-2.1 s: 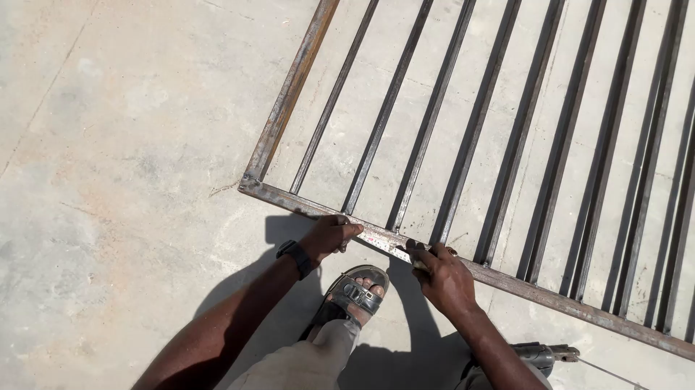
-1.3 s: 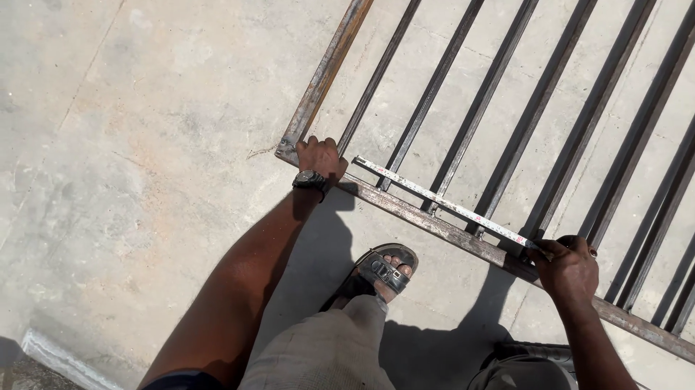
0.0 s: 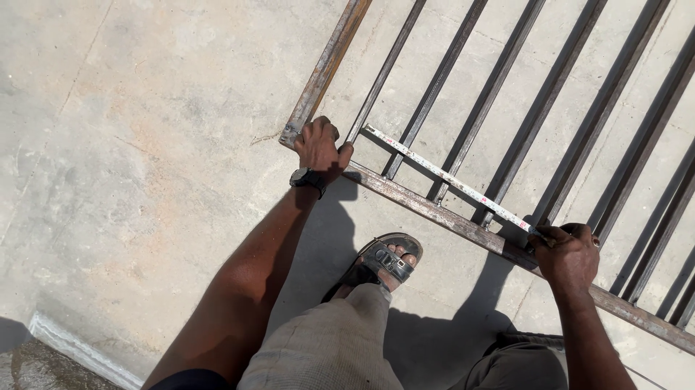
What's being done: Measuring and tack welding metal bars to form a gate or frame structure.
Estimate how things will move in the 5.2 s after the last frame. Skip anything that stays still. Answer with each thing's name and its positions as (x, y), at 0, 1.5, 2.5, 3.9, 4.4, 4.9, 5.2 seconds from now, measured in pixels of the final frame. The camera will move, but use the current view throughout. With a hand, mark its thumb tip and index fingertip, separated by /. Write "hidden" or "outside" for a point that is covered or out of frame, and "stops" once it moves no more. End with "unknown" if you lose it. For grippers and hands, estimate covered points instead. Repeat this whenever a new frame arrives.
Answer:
yellow tape measure: (549, 238) (483, 210) (546, 240) (524, 231) (554, 257) (454, 297) (453, 295)
thin square steel bar: (384, 71) (373, 87) stops
left hand: (348, 147)/(334, 136) (379, 99)/(366, 94) stops
right hand: (530, 243)/(542, 232) (472, 220)/(479, 204) (534, 247)/(543, 234) (513, 239)/(524, 228) (531, 260)/(546, 249) (446, 307)/(454, 290) (522, 297)/(551, 307)

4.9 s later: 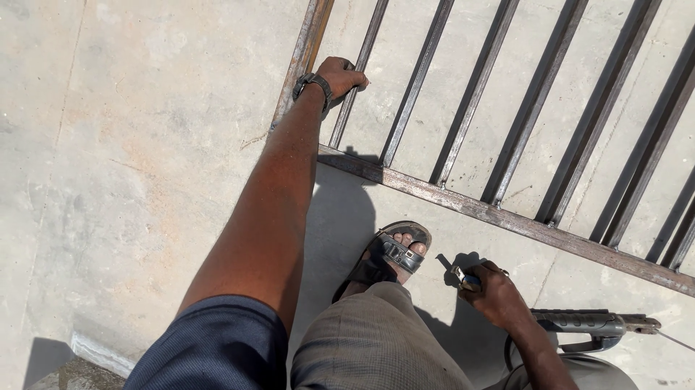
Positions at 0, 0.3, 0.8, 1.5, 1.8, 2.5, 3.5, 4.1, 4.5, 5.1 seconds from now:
welding electrode holder: (586, 323) (586, 323) (599, 323) (419, 223) (397, 212) (376, 203) (381, 200) stops
right hand: (463, 294)/(470, 275) (545, 276)/(579, 283) (602, 300)/(618, 317) (489, 234)/(488, 192) (400, 255)/(429, 188) (376, 260)/(402, 188) stops

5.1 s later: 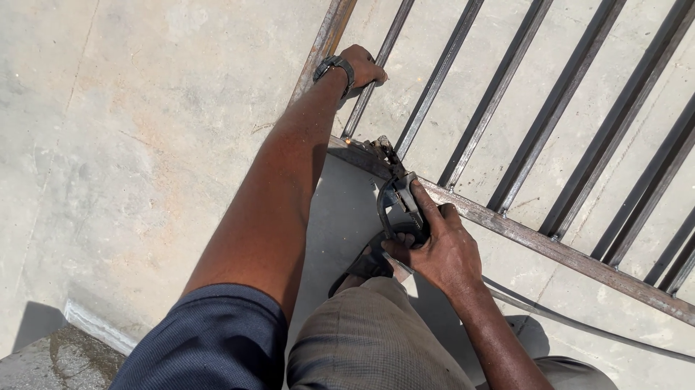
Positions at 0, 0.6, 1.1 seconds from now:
welding electrode holder: (405, 195) (477, 210) outside
thin square steel bar: (378, 67) (380, 70) (409, 57)
left hand: (385, 80)/(371, 76) (386, 80)/(370, 78) (456, 317)/(497, 310)
right hand: (382, 253)/(416, 185) (437, 239)/(470, 223) outside

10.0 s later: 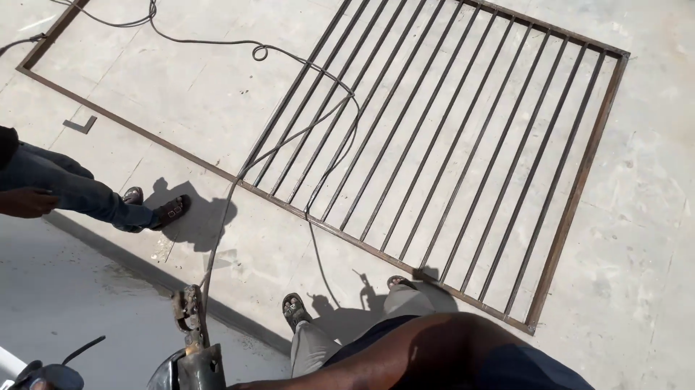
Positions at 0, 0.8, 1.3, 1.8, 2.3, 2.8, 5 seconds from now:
yellow tape measure: (49, 379) (175, 273) (164, 295) (154, 314) (165, 270) (195, 260) (398, 242)
welding electrode holder: (195, 352) (427, 345) (408, 361) (406, 389) outside (411, 353) hidden
left hand: (45, 362)/(45, 352) (176, 274)/(176, 266) unknown
right hand: (223, 382)/(216, 386) (404, 331)/(409, 327) (391, 368)/(394, 367) outside outside (396, 358)/(408, 363) (436, 286)/(447, 284)

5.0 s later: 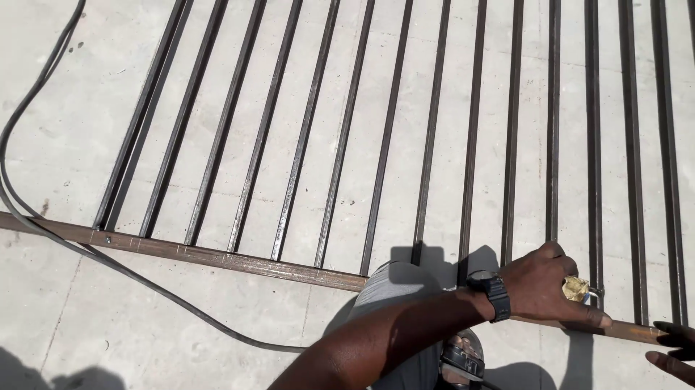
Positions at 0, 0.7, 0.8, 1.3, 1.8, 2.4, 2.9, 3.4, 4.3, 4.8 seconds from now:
yellow tape measure: (577, 289) (519, 326) (518, 308) (429, 230) (440, 255) (394, 249) (390, 260) stops
left hand: (594, 317)/(556, 273) (539, 356)/(539, 320) (536, 326)/(531, 302) (425, 233)/(416, 227) (450, 262)/(435, 257) (405, 255)/(391, 252) (398, 268)/(383, 266) (394, 266)/(382, 266) (398, 261)/(385, 261) (397, 261)/(383, 262)
right hand: (652, 351)/(663, 333) (534, 341)/(532, 343) (558, 331)/(555, 332) outside (583, 284)/(566, 287) (559, 287)/(552, 292) (453, 287)/(468, 296) stops

